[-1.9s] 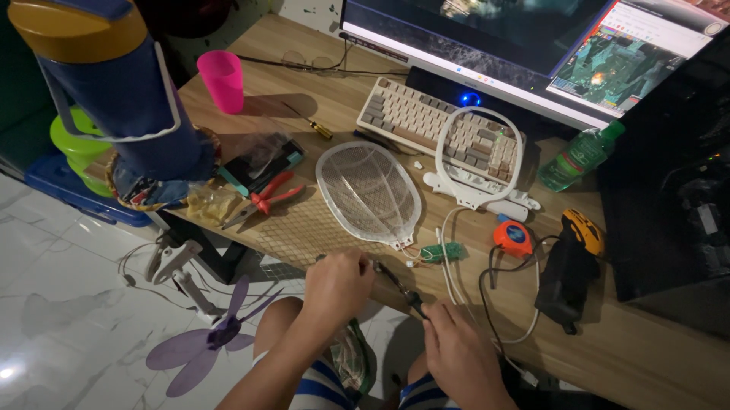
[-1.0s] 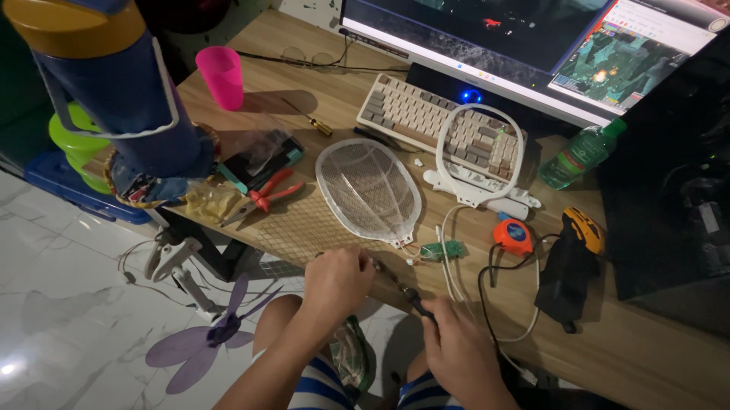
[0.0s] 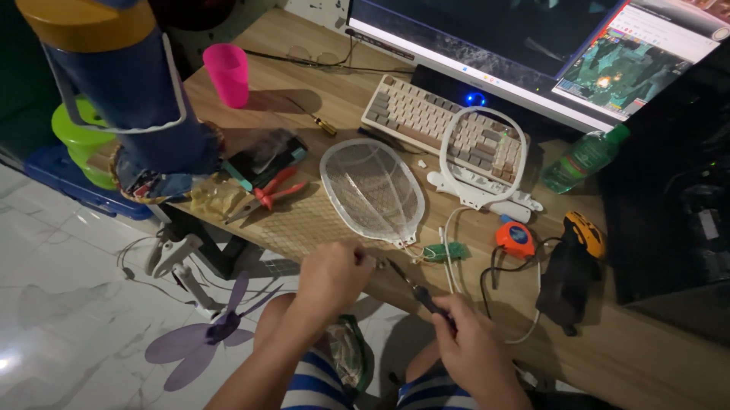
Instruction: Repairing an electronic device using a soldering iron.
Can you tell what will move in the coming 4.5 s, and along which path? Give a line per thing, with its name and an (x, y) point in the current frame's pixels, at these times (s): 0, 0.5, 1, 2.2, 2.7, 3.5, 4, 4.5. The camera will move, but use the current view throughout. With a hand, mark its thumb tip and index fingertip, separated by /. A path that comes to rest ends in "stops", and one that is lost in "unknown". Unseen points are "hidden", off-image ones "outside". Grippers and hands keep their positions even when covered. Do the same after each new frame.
black soldering iron: (423, 296) (421, 295) (419, 294) (437, 308) (438, 306) (485, 285) (489, 287) (481, 290)
left hand: (370, 259)/(361, 258) (317, 231)/(311, 232) (312, 230)/(307, 227) (329, 208)/(327, 192) (375, 347)/(384, 328) (443, 348)/(443, 290) (448, 321)/(436, 267) (443, 320)/(422, 268)
right hand: (435, 316)/(439, 302) (437, 317)/(440, 302) (433, 316)/(437, 299) (451, 330)/(454, 314) (453, 332)/(458, 314) (494, 312)/(497, 297) (498, 314)/(502, 302) (493, 316)/(496, 301)

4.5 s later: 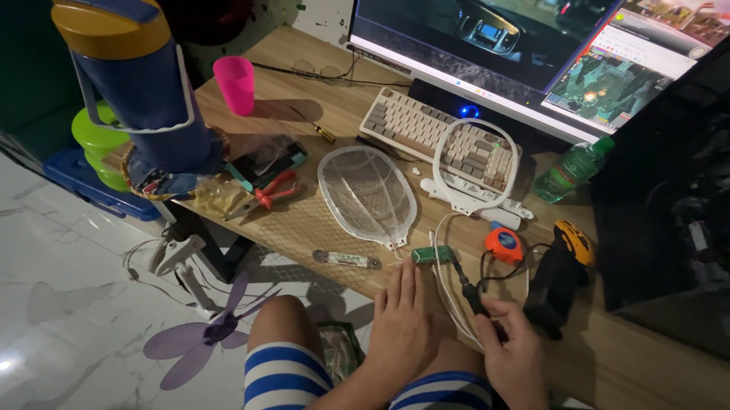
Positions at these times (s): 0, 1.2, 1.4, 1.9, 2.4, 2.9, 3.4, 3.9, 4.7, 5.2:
black soldering iron: (470, 293) (465, 292) (463, 300) (435, 328) (421, 335) (425, 327) (426, 329) (419, 332) (412, 303) (409, 301)
left hand: (432, 320)/(413, 269) (428, 344)/(421, 290) (386, 275)/(392, 257) (400, 213)/(413, 208) (404, 236)/(417, 238) (404, 243)/(417, 248) (402, 250)/(413, 254) (400, 254)/(408, 254) (396, 251)/(404, 249) (396, 244)/(407, 250)
right hand: (480, 318)/(484, 304) (476, 320)/(481, 303) (476, 325)/(482, 310) (452, 351)/(455, 332) (432, 352)/(439, 340) (437, 350)/(441, 340) (432, 348)/(441, 339) (429, 351)/(435, 341) (418, 323)/(428, 314) (415, 320)/(424, 310)

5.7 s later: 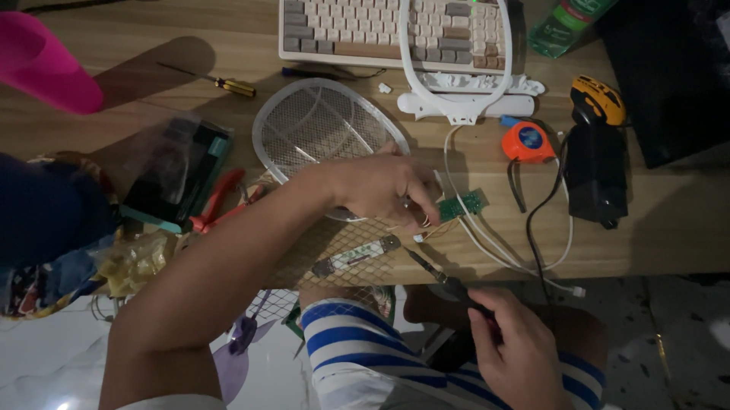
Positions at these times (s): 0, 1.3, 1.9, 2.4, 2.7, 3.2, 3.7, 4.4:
black soldering iron: (453, 287) (463, 292) (448, 288) (450, 291) (452, 292) (456, 294) (460, 294) (478, 295)
left hand: (411, 240)/(432, 229) (416, 239)/(437, 229) (415, 244)/(435, 227) (419, 243)/(438, 223) (412, 238)/(444, 228) (415, 237)/(437, 230) (414, 241)/(436, 236) (413, 242)/(399, 230)
right hand: (470, 312)/(475, 291) (482, 320)/(486, 300) (467, 313)/(472, 291) (467, 317)/(472, 296) (470, 317)/(475, 297) (476, 318)/(479, 300) (480, 319)/(484, 299) (498, 322)/(502, 304)

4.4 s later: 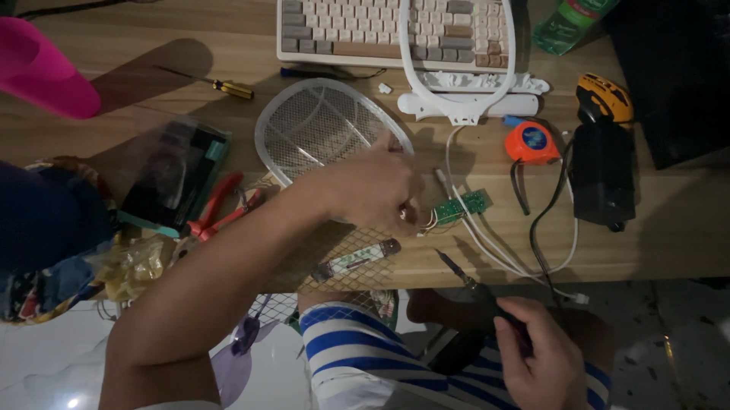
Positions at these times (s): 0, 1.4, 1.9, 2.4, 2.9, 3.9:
black soldering iron: (480, 294) (458, 303) (448, 292) (446, 290) stops
left hand: (414, 240)/(400, 228) (419, 244)/(431, 237) (416, 247)/(425, 238) stops
right hand: (500, 321)/(504, 303) (481, 328)/(485, 307) (470, 318)/(473, 299) (468, 316)/(470, 296) (463, 313)/(467, 294) (462, 314)/(466, 295)

